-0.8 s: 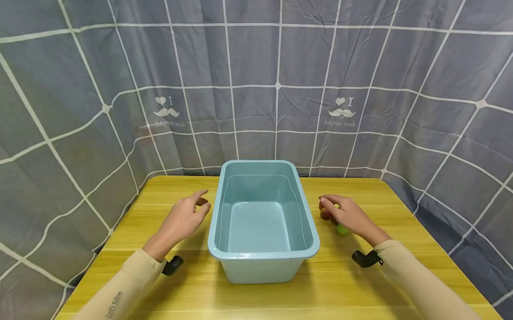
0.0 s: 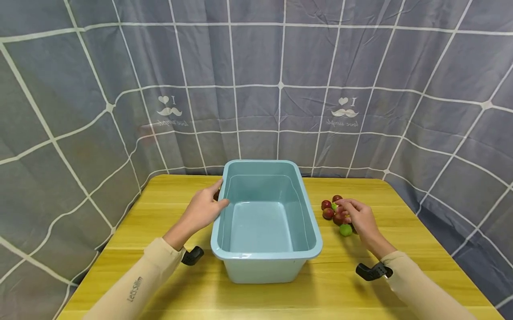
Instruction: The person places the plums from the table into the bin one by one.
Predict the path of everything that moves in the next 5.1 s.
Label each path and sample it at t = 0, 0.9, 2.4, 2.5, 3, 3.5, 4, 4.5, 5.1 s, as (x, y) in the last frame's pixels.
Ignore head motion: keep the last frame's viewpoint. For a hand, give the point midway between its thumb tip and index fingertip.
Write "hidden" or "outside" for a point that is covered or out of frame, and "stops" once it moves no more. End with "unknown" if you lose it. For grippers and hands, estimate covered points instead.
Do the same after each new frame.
right hand: (336, 202) (371, 214) (360, 222) stops

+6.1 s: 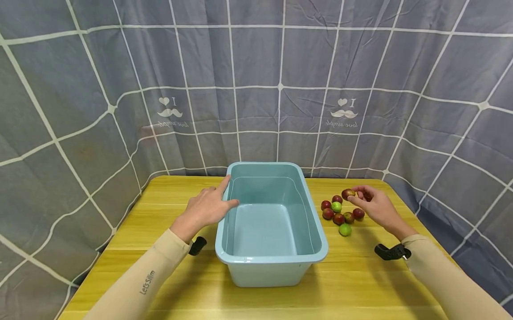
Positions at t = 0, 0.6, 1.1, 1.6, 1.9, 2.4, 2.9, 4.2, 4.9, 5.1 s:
red-yellow plum: (348, 195) (332, 178) (321, 169) (307, 155) (295, 155) (278, 159) (263, 166) (251, 211) stops
right hand: (347, 196) (332, 179) (320, 170) (305, 156) (293, 156) (276, 159) (261, 167) (254, 179) (279, 182) (286, 184)

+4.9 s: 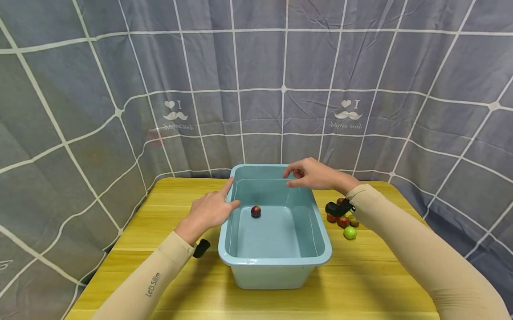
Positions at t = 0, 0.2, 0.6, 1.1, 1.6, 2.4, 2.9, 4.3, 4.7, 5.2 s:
right hand: (282, 183) (289, 185) (302, 185) (319, 191) (337, 198) (352, 210) (354, 220) (349, 229) stops

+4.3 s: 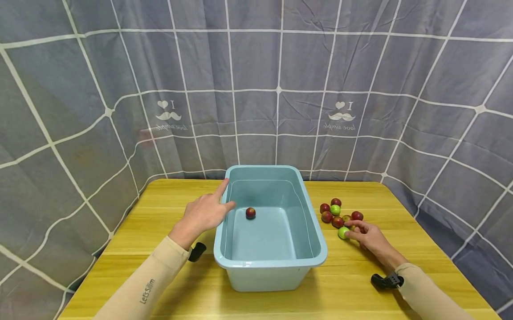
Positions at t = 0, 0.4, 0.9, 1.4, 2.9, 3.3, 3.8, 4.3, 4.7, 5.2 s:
green plum: (344, 233) (343, 233) (343, 232) (344, 232) (338, 210) (331, 197) (320, 183) (309, 172) (300, 165) (287, 162)
right hand: (343, 229) (342, 231) (342, 230) (344, 229) (337, 208) (332, 195) (321, 182) (308, 170) (299, 163) (285, 161)

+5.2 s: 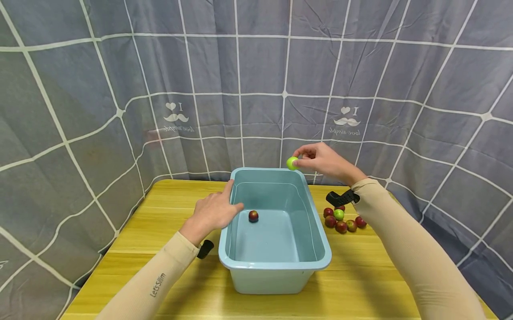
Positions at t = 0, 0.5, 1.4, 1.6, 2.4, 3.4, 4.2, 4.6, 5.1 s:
green plum: (293, 164) (277, 163) (270, 184) (269, 188) (269, 209) stops
right hand: (291, 163) (274, 163) (265, 186) (264, 188) (275, 185) (310, 187) (337, 189) (345, 195) (352, 200)

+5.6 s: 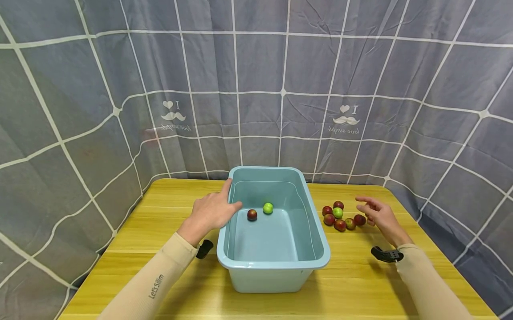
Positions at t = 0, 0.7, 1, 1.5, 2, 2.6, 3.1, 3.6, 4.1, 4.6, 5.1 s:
dark red plum: (360, 220) (360, 220) (360, 220) (360, 220) (359, 219) (360, 219) (361, 218) (361, 215) (363, 207) (361, 198) (356, 190)
right hand: (354, 203) (358, 212) (358, 213) (357, 215) (356, 217) (358, 216) (358, 216) (358, 212) (360, 204) (358, 196) (353, 189)

